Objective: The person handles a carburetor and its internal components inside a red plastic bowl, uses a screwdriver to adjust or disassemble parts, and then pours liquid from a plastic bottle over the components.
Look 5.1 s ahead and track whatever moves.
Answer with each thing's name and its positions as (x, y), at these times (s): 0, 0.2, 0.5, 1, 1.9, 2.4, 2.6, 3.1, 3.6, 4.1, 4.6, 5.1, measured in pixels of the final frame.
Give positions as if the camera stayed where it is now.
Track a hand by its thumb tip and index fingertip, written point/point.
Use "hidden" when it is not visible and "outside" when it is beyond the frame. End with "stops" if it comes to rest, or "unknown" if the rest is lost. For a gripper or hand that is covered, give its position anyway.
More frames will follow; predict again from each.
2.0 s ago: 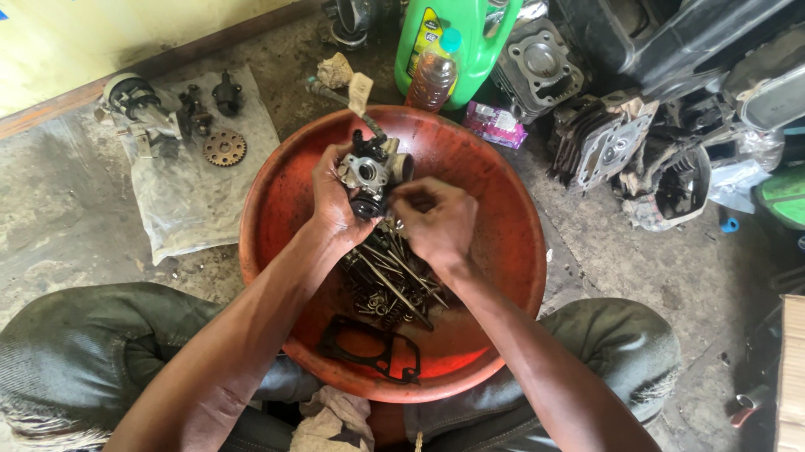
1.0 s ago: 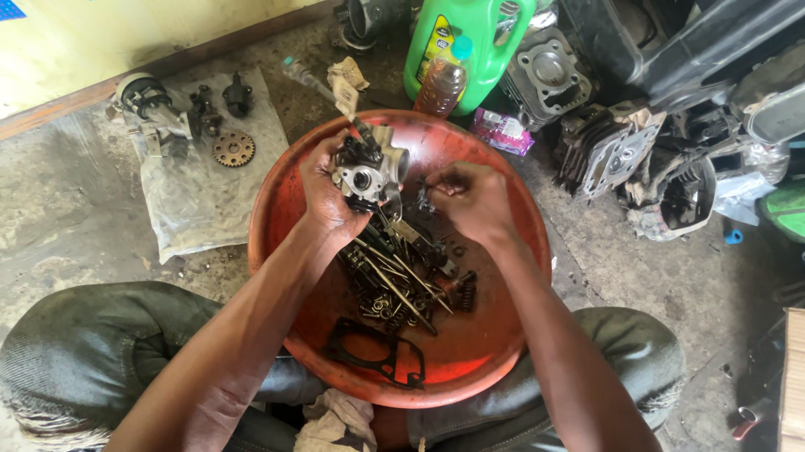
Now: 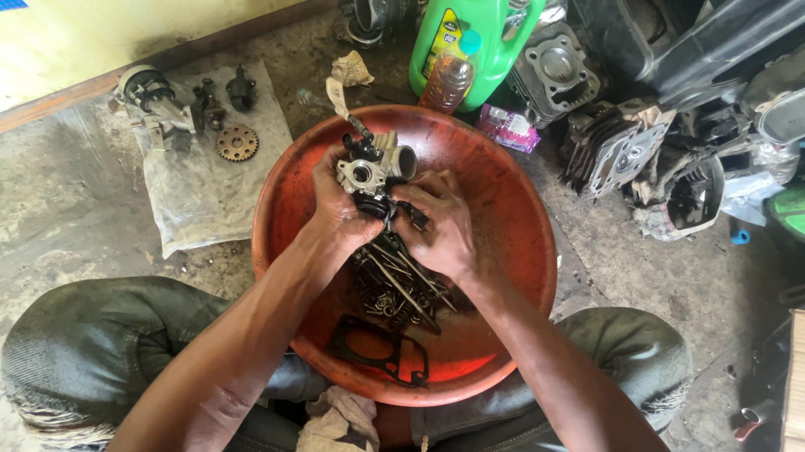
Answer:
metal carburetor with tagged hose: (374, 173) (378, 174) (377, 170) (381, 174) (368, 167) (362, 159) (363, 161) (364, 163) (378, 173) stops
green-handled screwdriver: (399, 258) (399, 258) (399, 258) (399, 258) (399, 258) (396, 252) (401, 253) (443, 238) (489, 143) (486, 149) (490, 164) (469, 187)
small dark rag: (413, 215) (410, 216) (414, 213) (402, 198) (445, 203) (452, 209) stops
left hand: (353, 144)/(379, 143) (354, 142)/(384, 146) (348, 138)/(382, 138) (353, 135)/(380, 135) (332, 128)/(382, 126) (330, 122)/(360, 123) (334, 122)/(359, 126) (335, 128)/(369, 127) (356, 141)/(390, 147) (354, 139)/(387, 143) (354, 139)/(384, 146) (348, 135)/(386, 135)
right hand: (404, 215)/(397, 194) (399, 223)/(402, 196) (402, 212)/(406, 188) (411, 199)/(406, 187) (457, 190)/(449, 182) (419, 266)/(416, 249) (423, 262)/(419, 252) (448, 245)/(438, 243) (445, 176)/(446, 159) (427, 184)/(439, 172) (425, 183)/(440, 180) (433, 207)/(424, 205)

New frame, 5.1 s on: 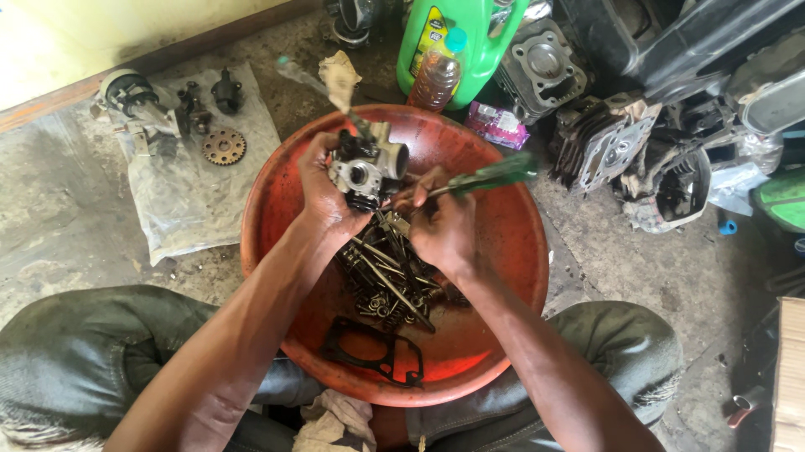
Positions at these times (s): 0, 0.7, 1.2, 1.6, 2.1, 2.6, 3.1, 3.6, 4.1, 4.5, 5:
metal carburetor with tagged hose: (367, 169) (357, 161) (354, 158) (357, 161) (368, 172) (367, 179) (373, 188) (368, 175) (364, 179) (369, 194) (370, 192)
green-handled screwdriver: (463, 185) (457, 234) (465, 231) (461, 227) (488, 192) (516, 172) (410, 272) hidden hidden hidden hidden
small dark rag: (446, 210) (446, 210) (446, 210) (446, 210) (446, 210) (446, 210) (446, 210) (438, 199) (433, 191) (417, 201) (416, 206)
left hand: (340, 133)/(378, 133) (320, 138)/(361, 124) (319, 135)/(360, 125) (323, 136)/(358, 126) (342, 131)/(392, 136) (342, 143)/(391, 144) (359, 145)/(395, 158) (337, 124)/(399, 146) (323, 119)/(375, 148) (341, 136)/(385, 161) (342, 139)/(384, 163)
right hand: (427, 205)/(418, 203) (394, 206)/(413, 220) (402, 208)/(419, 221) (400, 205)/(418, 218) (408, 200)/(431, 201) (439, 182)/(457, 183) (411, 289)/(407, 278) (412, 226)/(411, 213) (426, 199)/(418, 184) (415, 200)/(395, 190) (423, 199)/(397, 189)

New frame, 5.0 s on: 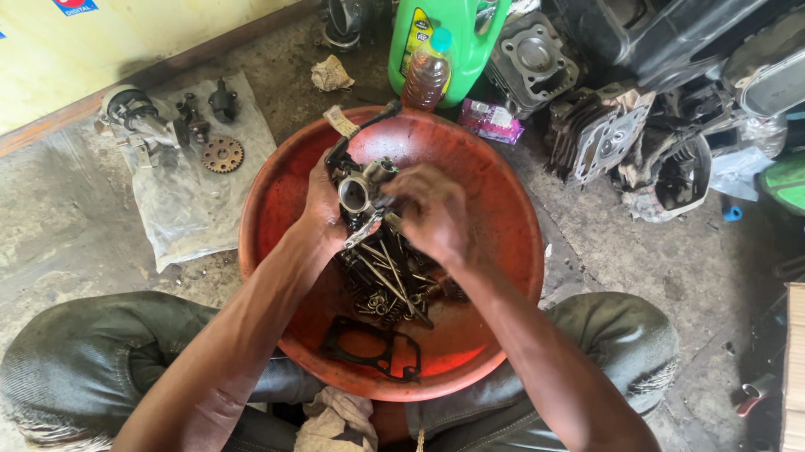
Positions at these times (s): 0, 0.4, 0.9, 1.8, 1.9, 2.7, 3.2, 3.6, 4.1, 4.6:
metal carburetor with tagged hose: (364, 195) (363, 196) (362, 175) (380, 178) (381, 177) (361, 175) (369, 176) (369, 189) (371, 203) (369, 221)
small dark rag: (394, 205) (391, 205) (415, 190) (409, 214) (417, 208) (432, 215) (431, 231) (431, 231) hidden hidden
left hand: (334, 144)/(376, 165) (338, 145)/(377, 166) (343, 143)/(381, 153) (362, 138)/(378, 155) (360, 141)/(386, 155) (353, 146)/(350, 138) (384, 198)/(371, 158) (393, 206)/(336, 149) (387, 226)/(351, 168) (372, 247)/(347, 222)
right hand: (415, 199)/(389, 190) (410, 197)/(389, 191) (425, 192)/(419, 175) (401, 217)/(399, 200) (406, 211)/(404, 191) (445, 203)/(440, 203) (487, 71)/(463, 83) (457, 62)/(435, 87) (447, 227)/(446, 209) (439, 224)/(439, 213)

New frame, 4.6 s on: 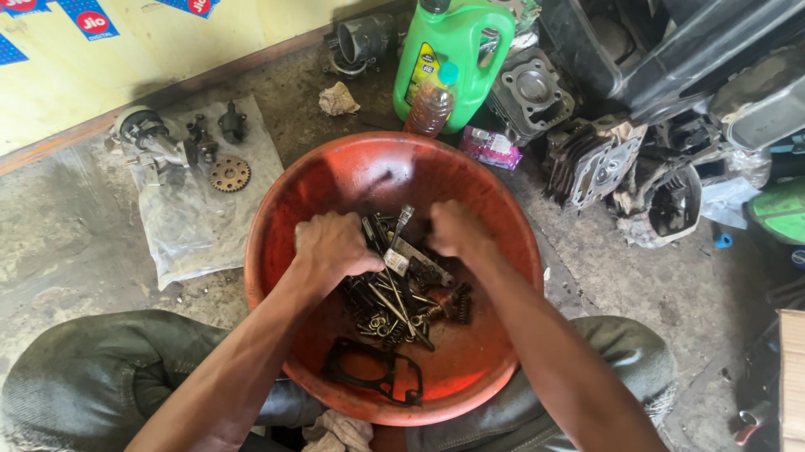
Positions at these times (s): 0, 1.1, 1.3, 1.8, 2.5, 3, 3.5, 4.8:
metal carburetor with tagged hose: (371, 241) (376, 241) (384, 235) (397, 237) (390, 233) (381, 239) (380, 240) (373, 232)
small dark rag: hidden (422, 216) (419, 205) (429, 195) (445, 178) (438, 178) hidden (435, 246)
left hand: (374, 267)/(349, 242) (378, 271)/(358, 235) (389, 261)/(371, 213) (406, 268)/(412, 215) (410, 206)/(417, 189) (388, 204)/(396, 175) (381, 198)/(400, 170) (380, 166)/(391, 161)
right hand: (439, 243)/(439, 232) (433, 208)/(415, 202) (436, 183)/(429, 192) (444, 160)/(463, 188) (420, 197)/(428, 173) (411, 182)/(422, 166) (407, 200)/(397, 192) (474, 107)/(442, 117)

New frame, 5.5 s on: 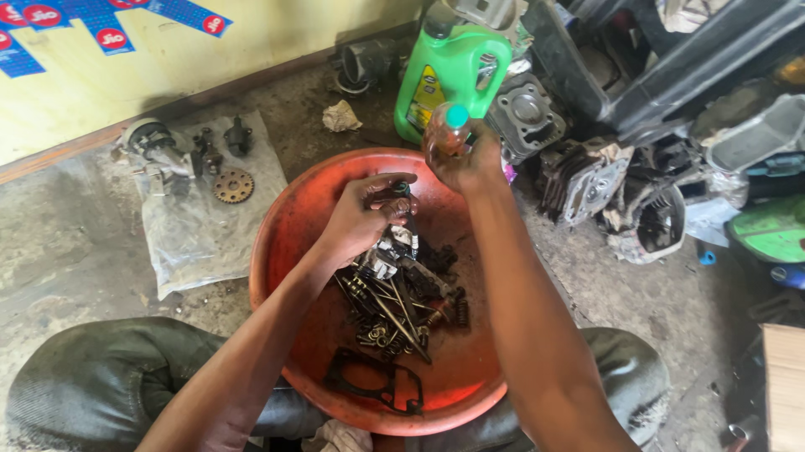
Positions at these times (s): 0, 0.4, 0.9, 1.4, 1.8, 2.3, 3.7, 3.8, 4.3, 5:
metal carburetor with tagged hose: (387, 250) (391, 252) (398, 257) (398, 259) (400, 258) (395, 260) (393, 262) (391, 265) stops
clear plastic bottle with teal cap: (447, 138) (521, 145) (562, 153) (571, 164) (583, 165) (609, 169) stops
left hand: (407, 204)/(413, 180) (408, 209)/(405, 187) (418, 214)/(422, 185) (422, 207)/(416, 186) (424, 207)/(418, 202) (399, 189)/(419, 197) (409, 203)/(419, 205) (413, 211)/(423, 217) (420, 219)/(429, 230) (418, 215)/(427, 231)
right hand: (467, 120)/(440, 126) (498, 175)/(498, 128) (535, 155)/(552, 107) (571, 140)/(581, 128) (598, 140)/(595, 133) (604, 143)/(611, 125) (616, 138)/(617, 129) stops

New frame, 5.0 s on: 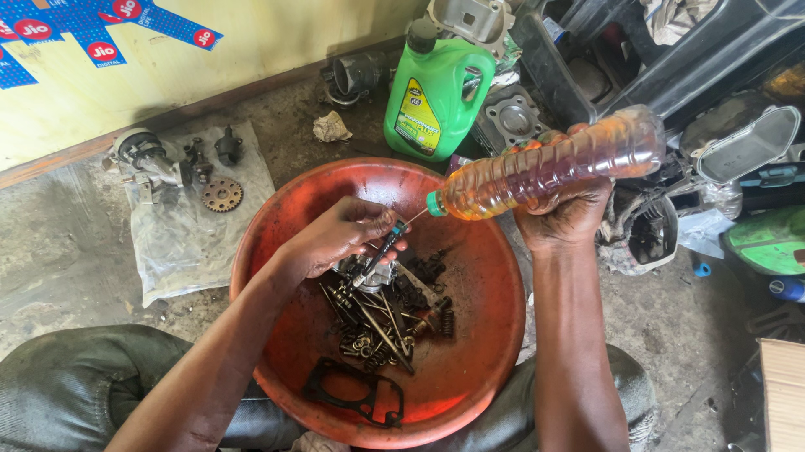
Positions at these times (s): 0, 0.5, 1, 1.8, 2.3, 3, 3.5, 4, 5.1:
metal carburetor with tagged hose: (371, 270) (369, 269) (373, 263) (370, 262) (367, 261) (376, 310) (379, 306) stops
clear plastic bottle with teal cap: (548, 164) (552, 165) (545, 165) (549, 163) (551, 159) (537, 160) (540, 160) (530, 166) (508, 166)
left hand: (394, 217)/(404, 234) (388, 221)/(395, 238) (397, 223)/(394, 237) (382, 235)/(391, 226) (375, 220)/(372, 222) (364, 236)/(372, 240) (357, 242)/(363, 246) (363, 236)/(364, 243) (379, 264)/(372, 261)
right hand: (576, 138)/(574, 135) (586, 133)/(578, 141) (582, 142)/(573, 132) (591, 138)/(581, 131) (584, 134)/(574, 139) (542, 154)/(555, 145) (571, 135)/(561, 129) (544, 148)/(546, 143) (507, 173)/(515, 162)

